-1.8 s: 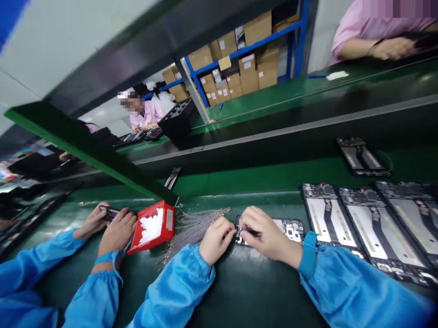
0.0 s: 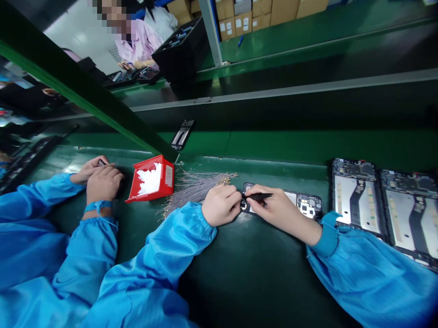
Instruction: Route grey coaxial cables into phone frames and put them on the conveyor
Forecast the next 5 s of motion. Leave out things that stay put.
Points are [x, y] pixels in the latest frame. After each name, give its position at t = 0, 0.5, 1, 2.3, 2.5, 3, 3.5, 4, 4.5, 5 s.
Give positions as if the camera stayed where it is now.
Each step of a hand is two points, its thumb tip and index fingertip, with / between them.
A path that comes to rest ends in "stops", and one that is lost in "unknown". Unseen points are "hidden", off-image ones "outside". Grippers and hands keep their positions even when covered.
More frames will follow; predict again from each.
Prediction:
black tweezers: [259, 196] [257, 210] [351, 237] [336, 239] [338, 240] [339, 240] [336, 252] [333, 247] [340, 240] [337, 242]
grey coaxial cable: [242, 198] [240, 201] [280, 222] [292, 227] stops
left hand: [238, 199]/[236, 204] [236, 199]/[235, 199] [243, 218]/[244, 221] [276, 224]/[275, 225] [277, 225]/[274, 225] stops
right hand: [250, 198]/[246, 198] [254, 205]/[250, 204] [336, 233]/[337, 238] [317, 236]/[314, 235] [316, 236]/[313, 235] [318, 235]/[314, 235] [314, 241]/[309, 241] [315, 238]/[311, 243] [318, 234]/[315, 238] [316, 236]/[313, 239]

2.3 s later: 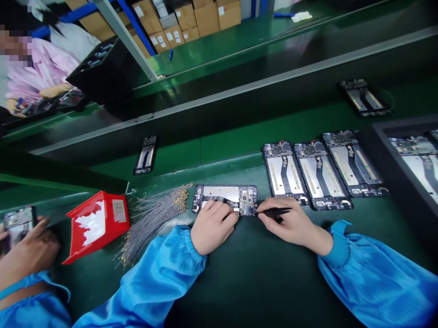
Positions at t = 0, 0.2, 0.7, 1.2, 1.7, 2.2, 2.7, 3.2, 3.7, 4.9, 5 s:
black tweezers: [274, 211] [275, 211] [275, 211] [276, 222] [273, 219] [276, 211] [275, 213] [276, 216] [257, 203] [252, 196] [251, 195]
left hand: [234, 217]/[235, 218] [235, 218]/[235, 218] [235, 218]/[235, 218] [234, 217]/[235, 218] [236, 217]/[237, 217] [238, 216]/[237, 217] [237, 217]/[237, 217] [237, 214]/[238, 215] [235, 210]/[242, 207] [230, 215]/[242, 215] [230, 215]/[241, 216]
right hand: [262, 215]/[259, 215] [261, 215]/[259, 215] [262, 214]/[259, 215] [261, 220]/[258, 221] [260, 217]/[259, 222] [262, 213]/[261, 217] [261, 215]/[260, 218] [260, 213]/[255, 214] [256, 210]/[246, 202] [252, 208]/[242, 198] [252, 208]/[242, 197]

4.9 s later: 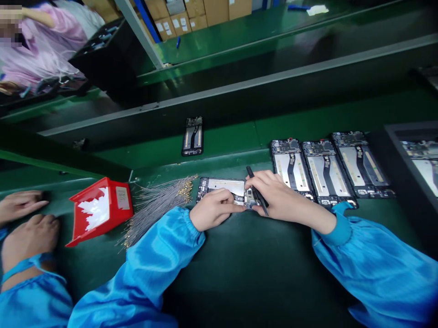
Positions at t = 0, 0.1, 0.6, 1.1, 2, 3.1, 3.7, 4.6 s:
black phone frame with flex ribbon: [228, 193] [227, 194] [226, 193] [224, 192] [225, 194] [226, 196] [232, 198] [168, 129]
black phone frame with flex ribbon: [193, 136] [193, 136] [193, 136] [193, 136] [193, 136] [193, 136] [193, 136] [234, 127]
black tweezers: [257, 190] [256, 190] [253, 187] [250, 185] [248, 187] [245, 189] [248, 181] [253, 173]
grey coaxial cable: [244, 209] [243, 209] [242, 209] [237, 209] [234, 209] [236, 211] hidden hidden
left hand: [235, 208]/[246, 209] [235, 208]/[246, 210] [233, 209]/[245, 210] [232, 212]/[240, 217] [231, 210]/[236, 211] [227, 215]/[235, 214] [239, 213]/[244, 187] [261, 150]/[255, 145]
right hand: [257, 203]/[247, 192] [257, 203]/[247, 192] [255, 202]/[245, 190] [248, 202]/[243, 187] [245, 204]/[242, 190] [246, 203]/[242, 193] [246, 181]/[244, 179] [249, 175]/[251, 174]

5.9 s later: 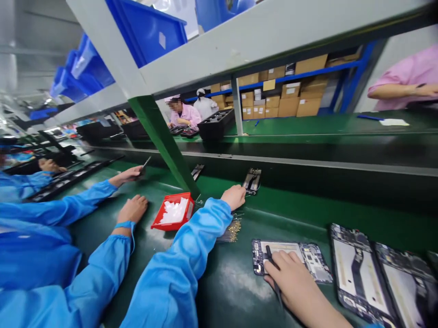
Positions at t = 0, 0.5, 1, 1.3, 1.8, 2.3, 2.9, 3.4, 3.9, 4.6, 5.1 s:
black phone frame with flex ribbon: [291, 261] [289, 258] [286, 256] [286, 256] [286, 256] [286, 256] [287, 257] [276, 249] stops
black tweezers: [274, 272] [277, 264] [278, 254] [277, 253] [277, 255] [271, 267] [296, 257] [339, 281] [343, 279] stops
grey coaxial cable: hidden [253, 251] [253, 251] [253, 253] [254, 254] [254, 256] [269, 273] [289, 269] [302, 273] stops
left hand: [244, 199]/[244, 199] [249, 249]/[252, 253] [251, 254]/[249, 259] [252, 253]/[248, 259] [252, 256]/[247, 261] [252, 256]/[248, 263] [247, 260]/[259, 260] [268, 272]/[267, 269] [293, 273]/[289, 274] [294, 274]/[293, 275] [294, 274]/[293, 275]
right hand: [270, 269]/[269, 272] [267, 261]/[261, 254] [264, 253]/[261, 252] [264, 253]/[261, 253] [263, 254]/[261, 254] [261, 262]/[257, 264] [281, 250]/[279, 248] [320, 272]/[317, 270] [320, 273]/[323, 272] stops

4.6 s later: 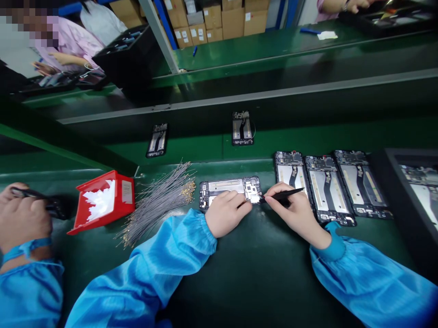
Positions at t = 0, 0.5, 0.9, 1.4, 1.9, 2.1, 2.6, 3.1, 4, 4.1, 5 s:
black tweezers: [283, 194] [283, 194] [278, 207] [266, 197] [265, 196] [265, 195] [260, 190] [260, 189] [254, 185] stops
grey coaxial cable: [255, 203] [255, 203] [255, 204] [249, 205] [250, 206] [251, 206] [248, 207] [245, 207] [244, 208] [244, 208] [241, 209]
left hand: [248, 206]/[247, 207] [248, 206]/[247, 207] [248, 206]/[246, 207] [246, 199]/[245, 200] [244, 207]/[254, 204] [245, 210]/[255, 207] [243, 209]/[252, 206] [236, 207]/[248, 207] [234, 208]/[247, 208] stops
right hand: [268, 197]/[267, 198] [268, 197]/[267, 199] [265, 205]/[263, 208] [259, 200]/[252, 192] [262, 199]/[251, 192] [262, 200]/[252, 191] [261, 199]/[249, 186] [258, 199]/[250, 187] [251, 200]/[247, 186] stops

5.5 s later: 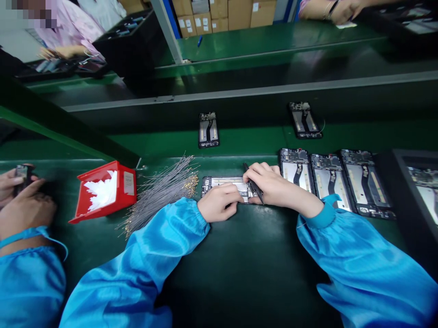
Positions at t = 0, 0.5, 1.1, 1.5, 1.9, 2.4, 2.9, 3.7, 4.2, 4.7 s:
black phone frame with flex ribbon: [233, 190] [231, 190] [234, 191] [237, 192] [220, 141] [202, 120] stops
black phone frame with flex ribbon: [209, 129] [209, 129] [209, 129] [209, 129] [209, 129] [234, 126] [237, 164] [247, 197] stops
black tweezers: [253, 183] [252, 186] [250, 185] [254, 183] [260, 167] [261, 169] [247, 183] [241, 211] [232, 193] [230, 187]
left hand: [234, 202]/[243, 205] [236, 200]/[241, 202] [235, 203]/[240, 207] [240, 205]/[247, 183] [217, 155]/[216, 137] [248, 149]/[246, 143] [211, 167]/[212, 160] [197, 181]/[197, 180] [201, 180]/[203, 177] [215, 210]/[218, 212]
right hand: [250, 196]/[248, 184] [249, 195]/[248, 184] [248, 196]/[246, 184] [250, 182]/[248, 180] [261, 168]/[257, 164] [261, 169]/[256, 165] [245, 187]/[239, 177] [249, 206]/[235, 211] [224, 196]/[218, 194] [224, 191]/[218, 189]

